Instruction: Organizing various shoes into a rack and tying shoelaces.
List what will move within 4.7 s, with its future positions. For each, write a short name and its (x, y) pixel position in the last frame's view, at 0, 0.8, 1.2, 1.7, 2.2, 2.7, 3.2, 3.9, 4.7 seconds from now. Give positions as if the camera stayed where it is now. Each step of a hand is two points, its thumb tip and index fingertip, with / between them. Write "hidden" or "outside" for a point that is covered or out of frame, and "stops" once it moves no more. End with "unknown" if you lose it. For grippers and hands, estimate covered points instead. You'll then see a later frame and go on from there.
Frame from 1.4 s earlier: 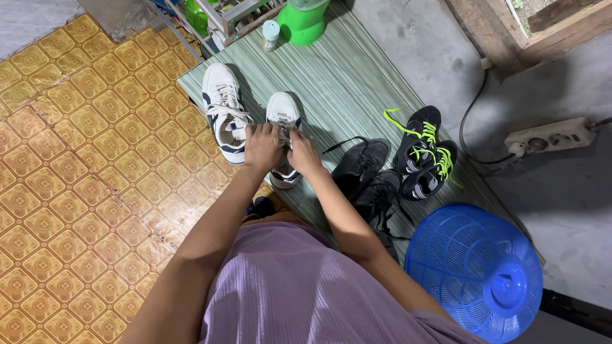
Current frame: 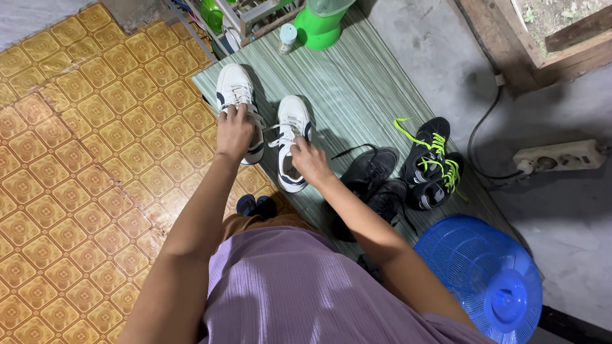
white sneaker with navy stripes: (239, 112) (254, 121) (255, 121) (257, 123) (255, 121) (252, 121) (252, 121) (248, 124) (79, 241)
white sneaker with navy stripes: (294, 142) (290, 124) (293, 123) (293, 123) (292, 124) (288, 123) (290, 122) (287, 126) (136, 196)
left hand: (245, 129)/(244, 126) (257, 135)/(256, 133) (260, 142)/(253, 130) (250, 134)/(247, 129) (265, 137)/(252, 130) (302, 162)/(292, 159) (299, 159)/(295, 154) (240, 135)/(235, 135) (85, 276)/(80, 261)
right hand: (297, 157)/(296, 150) (293, 134)/(294, 130) (266, 128)/(261, 121) (265, 126)/(266, 122) (301, 141)/(301, 125) (297, 138)/(296, 134) (296, 132)/(304, 119) (290, 136)/(297, 127) (156, 211)/(151, 183)

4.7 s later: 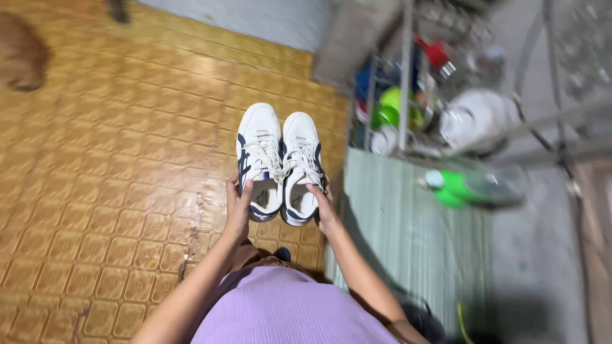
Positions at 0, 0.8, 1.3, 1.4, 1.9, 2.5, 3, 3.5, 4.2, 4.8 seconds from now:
white sneaker with navy stripes: (260, 162) outside outside outside outside outside outside outside outside outside
white sneaker with navy stripes: (301, 168) outside outside outside outside outside outside outside outside outside
left hand: (250, 181)/(243, 172) outside outside outside outside outside outside outside outside outside
right hand: (309, 185)/(315, 169) outside/(2, 213) outside outside outside outside outside outside outside outside

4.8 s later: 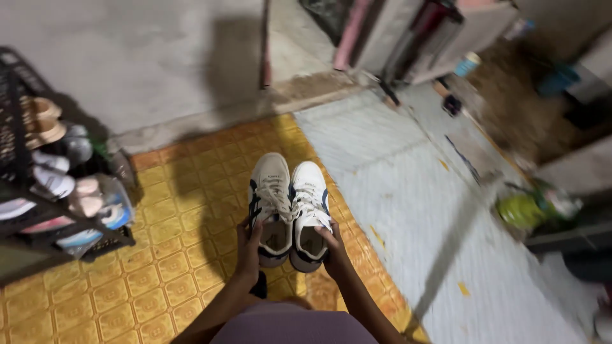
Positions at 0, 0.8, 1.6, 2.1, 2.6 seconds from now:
white sneaker with navy stripes: (271, 209) (201, 45) (66, 49) outside outside
white sneaker with navy stripes: (310, 216) (225, 39) (85, 38) (6, 48) outside
left hand: (258, 223)/(253, 217) (203, 49)/(197, 59) (80, 50)/(72, 63) (19, 82)/(5, 91) outside
right hand: (320, 228)/(320, 216) (235, 39)/(229, 40) (95, 33)/(92, 43) (15, 40)/(12, 48) outside

